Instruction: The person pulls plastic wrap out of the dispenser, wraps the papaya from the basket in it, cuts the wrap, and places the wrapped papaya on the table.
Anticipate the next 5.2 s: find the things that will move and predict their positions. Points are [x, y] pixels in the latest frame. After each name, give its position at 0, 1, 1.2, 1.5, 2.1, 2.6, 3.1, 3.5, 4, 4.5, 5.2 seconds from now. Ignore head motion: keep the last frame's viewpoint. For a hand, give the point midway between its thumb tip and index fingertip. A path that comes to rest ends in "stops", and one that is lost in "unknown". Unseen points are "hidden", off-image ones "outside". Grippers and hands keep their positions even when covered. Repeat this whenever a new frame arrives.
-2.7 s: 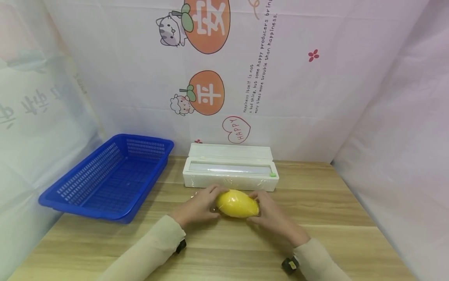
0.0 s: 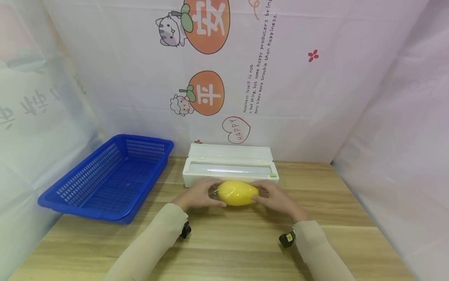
clear plastic wrap sheet: [234, 191] [235, 193] [235, 192] [235, 193] [202, 198] stops
left hand: [231, 194] [234, 192] [235, 192] [235, 192] [242, 183] [276, 175] [280, 175] [276, 177] [267, 177] [264, 176] [263, 176]
right hand: [255, 192] [267, 181] [271, 172] [272, 170] [273, 173] stops

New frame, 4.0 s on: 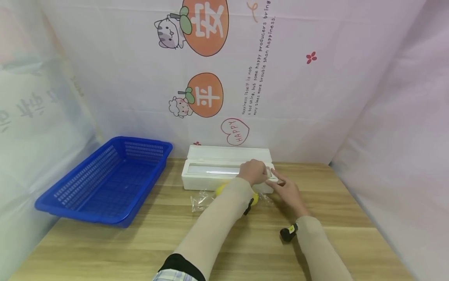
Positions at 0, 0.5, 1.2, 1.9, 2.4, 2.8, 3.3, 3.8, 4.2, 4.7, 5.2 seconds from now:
green slide cutter tab: hidden hidden hidden hidden [255, 177] [255, 176] [250, 177] [248, 177] [242, 176] [237, 175] [231, 174]
left hand: [266, 178] [264, 177] [262, 177] [263, 178] [258, 178] [258, 177] [252, 177] [250, 177] [244, 176] [239, 176] [233, 175]

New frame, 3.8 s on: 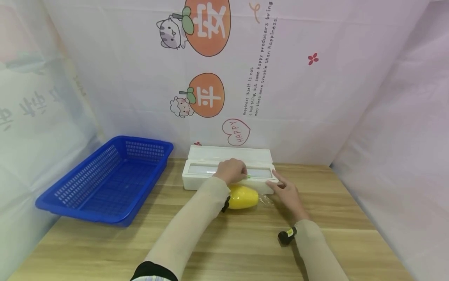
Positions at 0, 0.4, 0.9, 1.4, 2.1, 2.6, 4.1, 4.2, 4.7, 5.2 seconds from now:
green slide cutter tab: [248, 177] [243, 176] [238, 175] [232, 175] [227, 175] [220, 175] [196, 174] [195, 174] [192, 174] [188, 173]
left hand: [251, 177] [245, 177] [240, 176] [234, 176] [230, 175] [222, 175] [198, 174] [198, 174] [194, 173] [190, 172]

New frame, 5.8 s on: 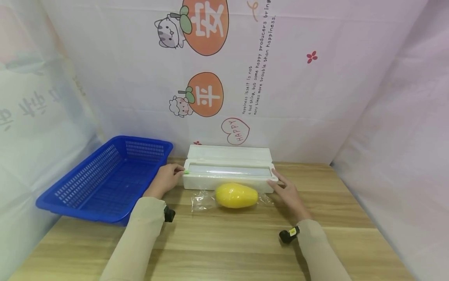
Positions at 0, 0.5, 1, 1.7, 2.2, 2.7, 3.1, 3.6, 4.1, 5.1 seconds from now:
left hand: [188, 171] [206, 169] [232, 195] [231, 200] [231, 203] [231, 203] [230, 205] [230, 203] [232, 199] [235, 201]
right hand: [276, 175] [276, 176] [253, 195] [251, 201] [251, 200] [250, 200] [249, 203] [250, 200] [251, 198] [255, 197]

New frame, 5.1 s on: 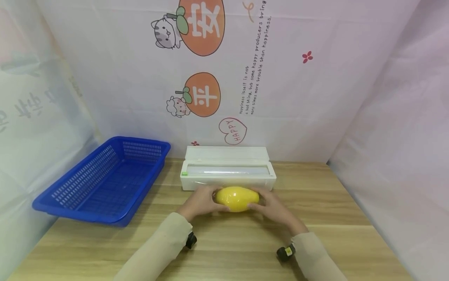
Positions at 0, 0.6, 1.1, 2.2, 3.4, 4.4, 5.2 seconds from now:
yellow papaya: [237, 198] [238, 207] [236, 213] [234, 205] [234, 206] [234, 211] [235, 215]
clear plastic wrap sheet: [234, 196] [234, 203] [234, 210] [231, 206] [233, 206] [235, 212] [236, 218]
left hand: [233, 200] [229, 205] [227, 211] [227, 194] [227, 204] stops
right hand: [252, 197] [253, 207] [253, 214] [250, 197] [249, 206] [244, 204] [241, 203]

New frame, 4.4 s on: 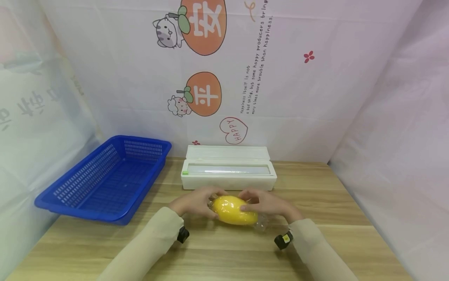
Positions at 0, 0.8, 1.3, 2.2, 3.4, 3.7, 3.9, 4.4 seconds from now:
clear plastic wrap sheet: [236, 212] [237, 217] [230, 220] [231, 219] [232, 216] [232, 214] stops
left hand: [228, 207] [229, 207] [231, 205] [229, 240] [233, 230] [233, 226] stops
right hand: [244, 203] [242, 203] [240, 206] [241, 206] [244, 212] [242, 220] [239, 220] [237, 215]

